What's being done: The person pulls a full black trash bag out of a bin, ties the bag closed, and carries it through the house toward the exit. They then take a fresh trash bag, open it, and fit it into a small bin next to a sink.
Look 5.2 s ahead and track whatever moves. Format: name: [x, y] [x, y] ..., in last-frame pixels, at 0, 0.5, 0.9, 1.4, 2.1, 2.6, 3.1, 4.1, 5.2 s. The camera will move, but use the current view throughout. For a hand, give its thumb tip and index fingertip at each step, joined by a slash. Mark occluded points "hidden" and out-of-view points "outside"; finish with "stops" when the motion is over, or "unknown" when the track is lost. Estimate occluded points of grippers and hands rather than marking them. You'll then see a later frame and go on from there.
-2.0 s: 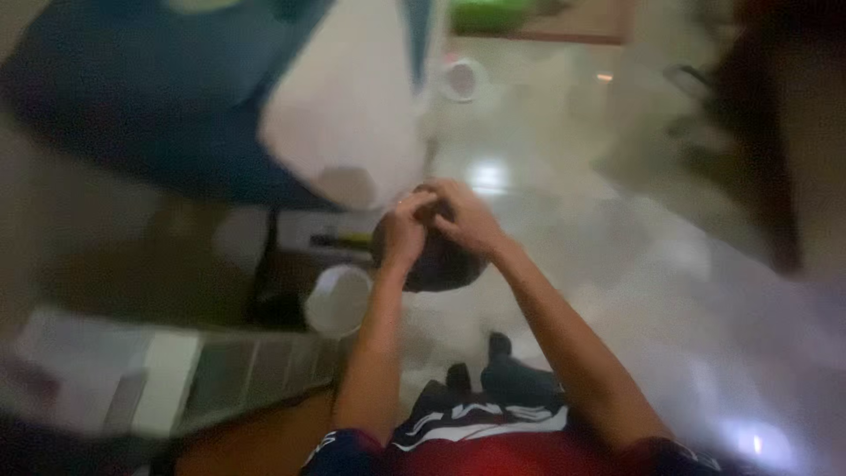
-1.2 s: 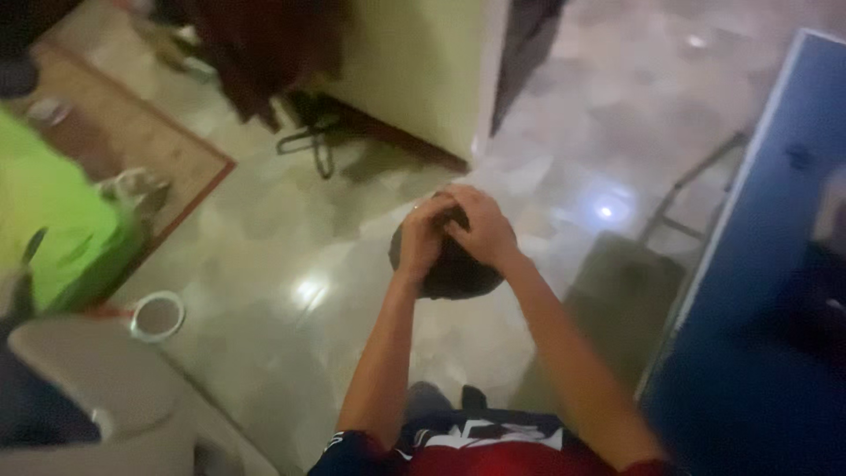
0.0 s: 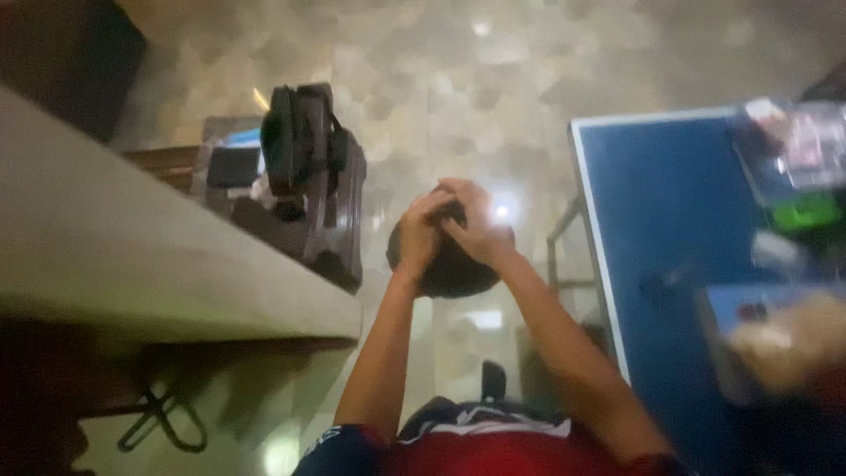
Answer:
full black trash bag: [447, 258] [450, 219] [432, 198] [392, 192] [342, 175] [317, 166] [282, 155] [232, 163] [194, 141]
left hand: [444, 210]/[454, 195] [438, 182]/[446, 163] [423, 161]/[429, 139] [376, 159]/[369, 139] [323, 141]/[312, 124] [289, 141]/[279, 126] [249, 133]/[238, 119] [200, 151]/[189, 138] [164, 120]/[153, 108]
right hand: [443, 219]/[443, 182] [442, 182]/[439, 144] [430, 165]/[424, 129] [387, 162]/[363, 135] [328, 140]/[306, 120] [295, 140]/[270, 125] [254, 129]/[229, 115] [194, 136]/[177, 130] [166, 115]/[147, 107]

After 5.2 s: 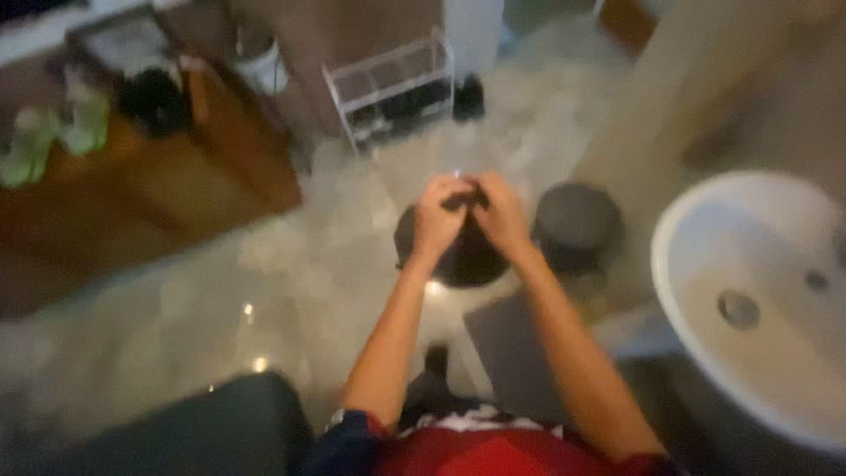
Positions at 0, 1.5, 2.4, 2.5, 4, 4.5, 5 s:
full black trash bag: [457, 247] [523, 183] [497, 139] [488, 132] [430, 84] [414, 68] [410, 56]
left hand: [464, 203]/[470, 189] [543, 150]/[557, 136] [503, 101]/[510, 85] [493, 98]/[498, 83] [418, 56]/[422, 42] [401, 36]/[402, 23] [401, 25]/[400, 16]
right hand: [472, 200]/[468, 181] [552, 146]/[559, 123] [511, 97]/[507, 75] [501, 95]/[496, 73] [428, 53]/[417, 35] [410, 37]/[398, 21] [408, 25]/[395, 7]

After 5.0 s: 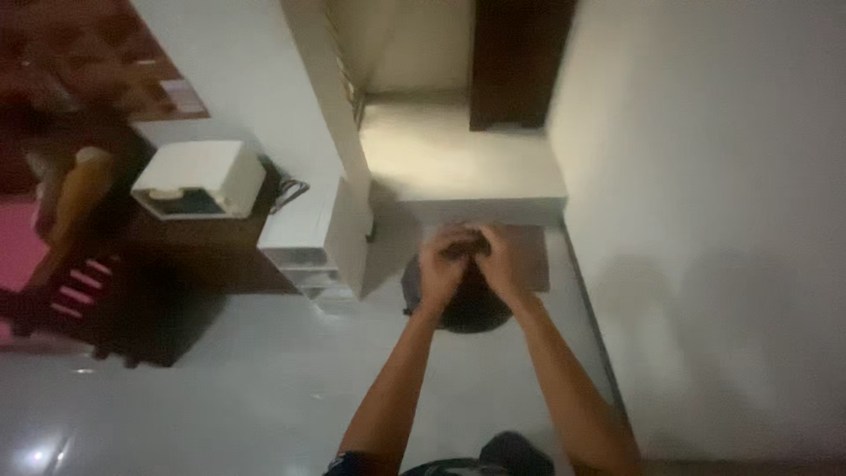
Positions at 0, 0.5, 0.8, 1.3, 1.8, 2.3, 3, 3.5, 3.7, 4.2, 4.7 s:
full black trash bag: [464, 291] [453, 267] [441, 253] [413, 243] [362, 271] [341, 306] [346, 314] [362, 329] [386, 348] [398, 301] [364, 293]
white lattice screen door: [344, 59] [344, 59] [344, 59] [344, 59] [344, 59] [344, 59] [251, 61] [285, 84] [308, 77] [409, 104] [443, 137]
left hand: [467, 245]/[469, 236] [449, 222]/[452, 213] [432, 208]/[430, 200] [400, 207]/[400, 195] [334, 244]/[330, 234] [306, 298]/[300, 287] [315, 315]/[303, 301] [333, 324]/[330, 314] [350, 324]/[348, 317] [374, 284]/[372, 273] [350, 263]/[351, 253]
right hand: [477, 247]/[466, 224] [459, 222]/[450, 204] [442, 208]/[429, 191] [413, 203]/[392, 187] [343, 236]/[323, 228] [255, 268]/[230, 261] [224, 276]/[202, 264] [288, 250]/[291, 248] [332, 222]/[340, 219] [462, 198]/[475, 196] [379, 256]/[352, 226]

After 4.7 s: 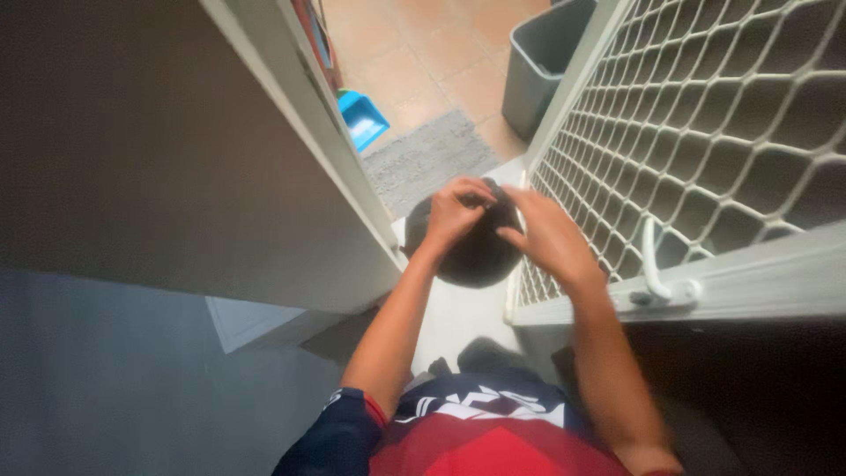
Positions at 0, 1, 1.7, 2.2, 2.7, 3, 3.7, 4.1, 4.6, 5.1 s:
full black trash bag: [468, 242] [475, 198] [464, 152] [500, 121] [523, 127] [524, 166] [519, 181] [533, 179] stops
left hand: [483, 208]/[491, 201] [486, 180]/[492, 175] [496, 176]/[497, 170] [534, 194]/[543, 195] [556, 259]/[559, 265] [542, 275]/[544, 281] [524, 266]/[548, 274] [532, 270]/[553, 280] [528, 295]/[540, 308] [519, 335]/[527, 354]
right hand: [499, 234]/[503, 186] [498, 182]/[493, 169] [500, 175]/[498, 149] [544, 201]/[557, 189] [550, 267]/[572, 266] [536, 284]/[557, 287] [514, 280]/[544, 283] [516, 291]/[538, 295] [522, 302]/[541, 313] [524, 332]/[537, 352]

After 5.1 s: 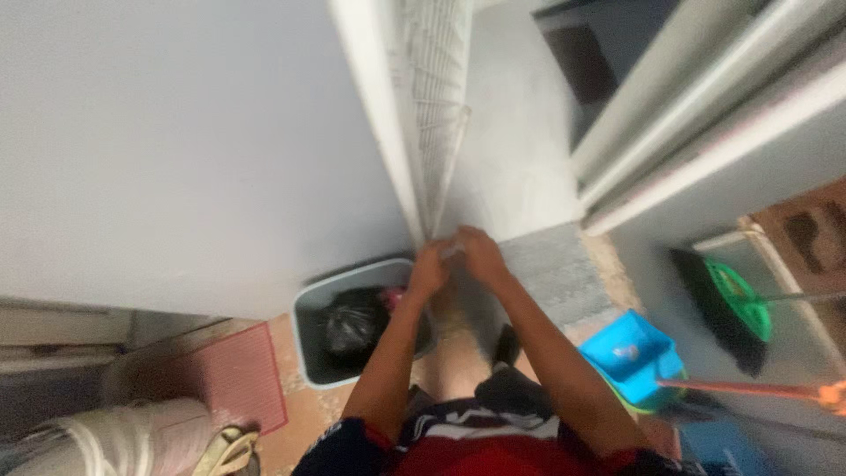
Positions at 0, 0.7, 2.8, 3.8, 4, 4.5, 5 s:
white lattice screen door: [434, 93] [434, 93] outside outside outside outside outside
left hand: [456, 253]/[456, 237] [479, 214]/[486, 192] [265, 133]/[179, 144] outside outside outside outside
right hand: [451, 252]/[448, 232] [478, 210]/[475, 188] [268, 242]/[205, 210] [457, 431]/[453, 474] outside outside outside

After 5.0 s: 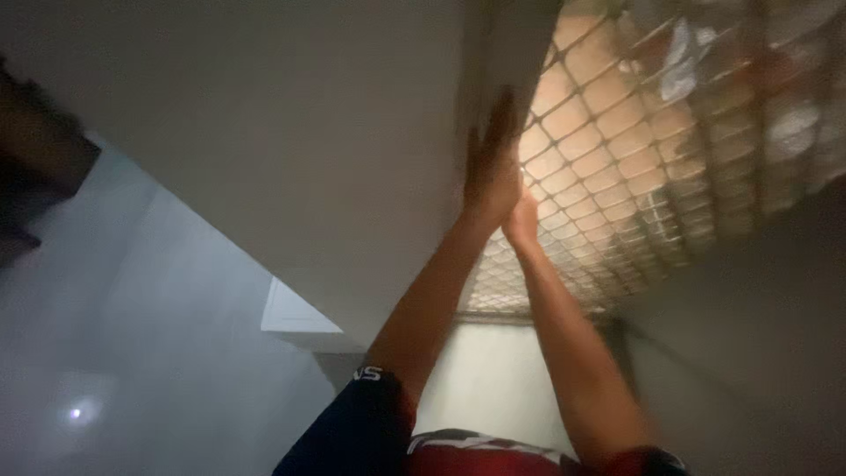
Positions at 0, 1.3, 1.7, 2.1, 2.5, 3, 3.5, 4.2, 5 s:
white lattice screen door: [634, 152] [515, 311] [515, 311] hidden hidden hidden hidden hidden hidden
left hand: [500, 157]/[489, 107] [350, 245]/[313, 217] [239, 304]/[177, 290] [212, 320]/[146, 310] [185, 335]/[115, 330] [149, 321]/[83, 313] [87, 332]/[5, 336] [56, 299]/outside outside
right hand: [488, 180]/[494, 179] [395, 235]/[415, 185] [300, 274]/[294, 222] [248, 295]/[230, 243] [214, 303]/[188, 263] [164, 294]/[135, 260] [91, 312]/[52, 282] [58, 276]/[24, 240] outside

